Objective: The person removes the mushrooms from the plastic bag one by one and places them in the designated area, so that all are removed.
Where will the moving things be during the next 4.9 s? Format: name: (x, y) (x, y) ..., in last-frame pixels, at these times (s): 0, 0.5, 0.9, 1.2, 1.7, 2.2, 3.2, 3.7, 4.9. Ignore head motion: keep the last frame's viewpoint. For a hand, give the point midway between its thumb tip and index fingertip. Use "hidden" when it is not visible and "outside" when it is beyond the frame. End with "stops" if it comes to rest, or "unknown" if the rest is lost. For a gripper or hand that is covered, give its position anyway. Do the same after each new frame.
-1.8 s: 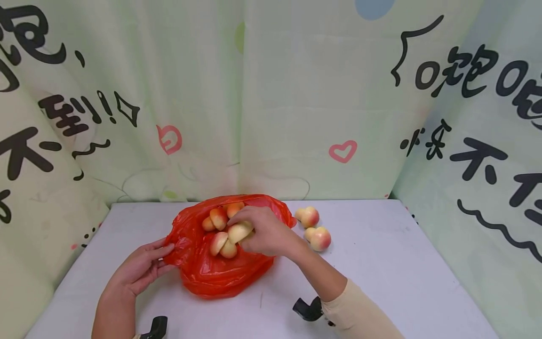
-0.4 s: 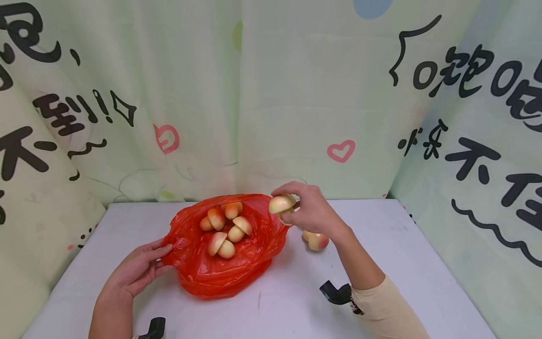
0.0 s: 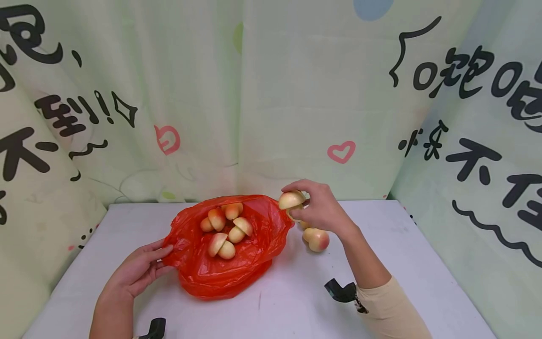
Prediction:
cream and pink toy mushroom: (292, 202) (308, 200) (318, 203) (325, 206) (330, 216) (329, 219) (329, 226) stops
right hand: (292, 202) (309, 198) (318, 200) (327, 204) (332, 212) (331, 216) (329, 220) (332, 219) (305, 206)

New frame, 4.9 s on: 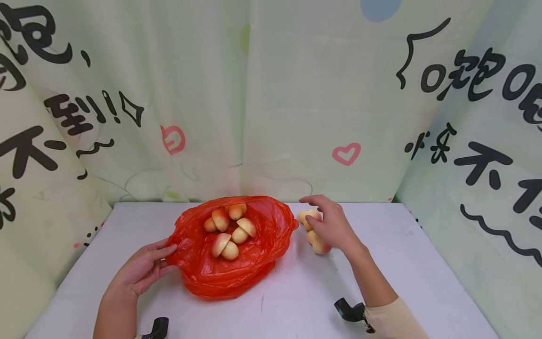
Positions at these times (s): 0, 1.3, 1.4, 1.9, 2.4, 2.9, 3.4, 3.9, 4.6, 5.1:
right hand: (309, 208) (265, 218) (261, 220) (245, 229) (231, 238) (227, 242) stops

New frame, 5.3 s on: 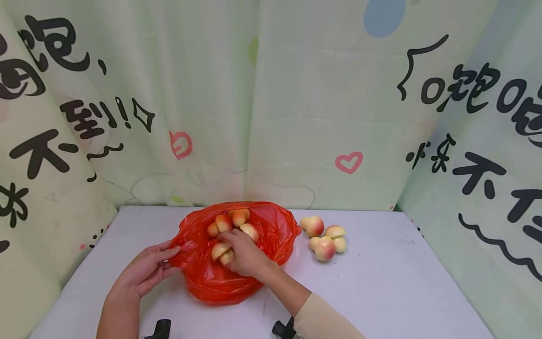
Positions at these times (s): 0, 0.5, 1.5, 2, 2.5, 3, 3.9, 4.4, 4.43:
cream and pink toy mushroom: (223, 252) (223, 253) (233, 249) (246, 245) (259, 241) (278, 235) (309, 231) (317, 232) (317, 232)
right hand: (229, 251) (229, 252) (241, 243) (253, 240) (268, 237) (286, 231) (316, 229) (324, 229) (324, 230)

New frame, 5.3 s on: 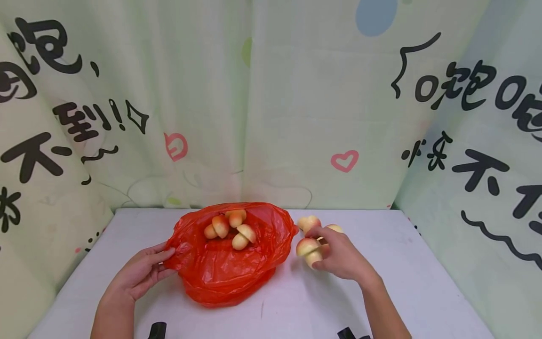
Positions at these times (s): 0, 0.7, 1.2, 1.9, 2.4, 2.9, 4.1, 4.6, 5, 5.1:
cream and pink toy mushroom: (310, 252) (304, 259) (301, 263) (300, 265) stops
right hand: (314, 249) (309, 255) (307, 257) (309, 257) (307, 257) (307, 255) (309, 231) (302, 229) (296, 226) (295, 223)

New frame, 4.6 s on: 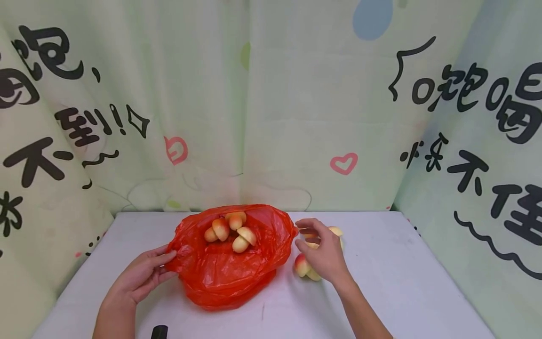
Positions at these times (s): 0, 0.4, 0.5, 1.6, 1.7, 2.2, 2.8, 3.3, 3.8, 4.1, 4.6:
right hand: (302, 231) (296, 227) (295, 225) (262, 217) (259, 217) (250, 219) (245, 230) (243, 234) (242, 236) stops

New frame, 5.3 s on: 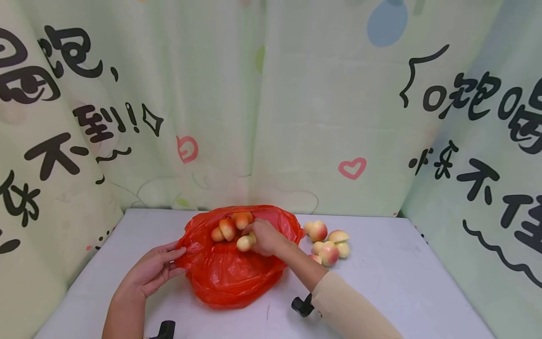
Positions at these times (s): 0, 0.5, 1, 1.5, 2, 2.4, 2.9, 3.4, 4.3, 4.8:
cream and pink toy mushroom: (246, 242) (247, 241) (248, 241) (250, 241) (253, 243) (256, 241) (265, 238) (282, 232) (308, 234) (322, 237)
right hand: (246, 239) (248, 240) (250, 238) (254, 242) (256, 244) (260, 243) (267, 240) (282, 233) (308, 234) (321, 237)

